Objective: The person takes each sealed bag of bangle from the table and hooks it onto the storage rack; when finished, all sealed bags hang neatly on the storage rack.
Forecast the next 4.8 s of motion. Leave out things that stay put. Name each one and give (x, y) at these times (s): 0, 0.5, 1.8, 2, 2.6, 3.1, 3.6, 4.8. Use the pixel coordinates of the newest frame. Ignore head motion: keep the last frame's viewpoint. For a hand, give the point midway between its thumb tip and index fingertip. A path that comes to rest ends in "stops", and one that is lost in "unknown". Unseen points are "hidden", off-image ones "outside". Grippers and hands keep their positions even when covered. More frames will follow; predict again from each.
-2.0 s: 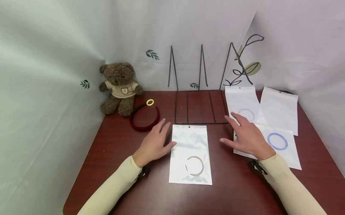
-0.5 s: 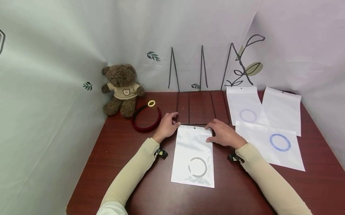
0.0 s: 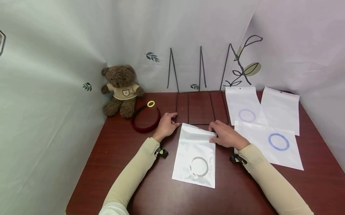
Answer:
white sealed bag with blue bangle: (268, 145) (268, 145) (251, 151) (249, 147) (240, 138) (225, 124) (210, 113) (204, 88)
right hand: (209, 138) (217, 131) (240, 125) (243, 120) (249, 112) (240, 106) (227, 94) (217, 71)

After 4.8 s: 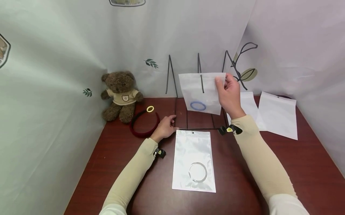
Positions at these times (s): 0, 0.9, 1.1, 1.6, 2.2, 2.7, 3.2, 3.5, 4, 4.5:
white sealed bag with blue bangle: (202, 93) (197, 86) (200, 85) stops
white sealed bag with lavender bangle: (247, 110) (247, 110) (247, 110) (247, 110) (247, 110) (240, 111) (240, 109) stops
right hand: (214, 76) (216, 73) (220, 76) (238, 87) (249, 94) (249, 98) (249, 96) (250, 93) (255, 91) (261, 92)

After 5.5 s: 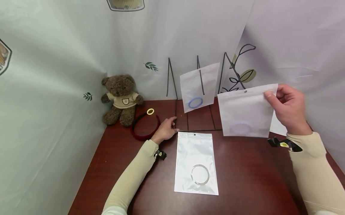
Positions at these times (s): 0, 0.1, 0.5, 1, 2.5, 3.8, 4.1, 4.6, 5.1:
white sealed bag with lavender bangle: (246, 112) (246, 109) (243, 109) (237, 94) (225, 79) stops
left hand: (175, 124) (175, 124) (175, 124) (175, 124) (175, 123) (175, 123) (175, 123) (176, 123) (177, 131)
right hand: (268, 94) (267, 92) (264, 89) (255, 77) (253, 66) (222, 120) stops

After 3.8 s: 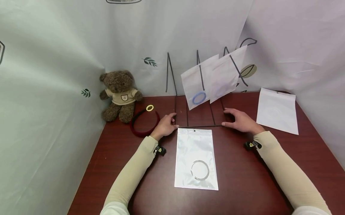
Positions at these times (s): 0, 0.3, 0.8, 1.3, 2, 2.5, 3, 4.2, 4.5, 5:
white sealed bag with silver bangle: (196, 158) (196, 158) (196, 158) (196, 158) (196, 159) (188, 149) (183, 137) (173, 104) (174, 97) (174, 87)
left hand: (175, 120) (175, 120) (175, 120) (176, 128) (182, 134) (170, 125) (162, 117) (149, 90) (151, 82) (152, 72)

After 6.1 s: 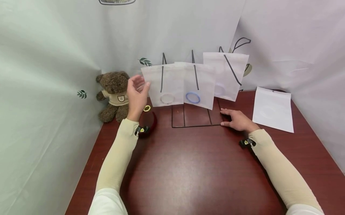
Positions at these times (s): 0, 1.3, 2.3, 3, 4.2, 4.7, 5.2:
white sealed bag with white bangle: (273, 109) (273, 109) (273, 109) (273, 109) (270, 113) (264, 117) (261, 117)
left hand: (141, 77) (173, 119) stops
right hand: (220, 117) (220, 117) (221, 114) (256, 94) (275, 98) stops

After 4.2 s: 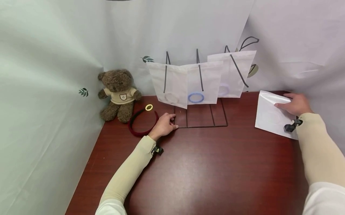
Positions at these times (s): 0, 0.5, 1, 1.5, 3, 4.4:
white sealed bag with white bangle: (277, 115) (270, 119) (267, 119) (263, 118) (214, 115) (199, 97)
right hand: (282, 100) (281, 98) (281, 101) (277, 98) (229, 100) (209, 77)

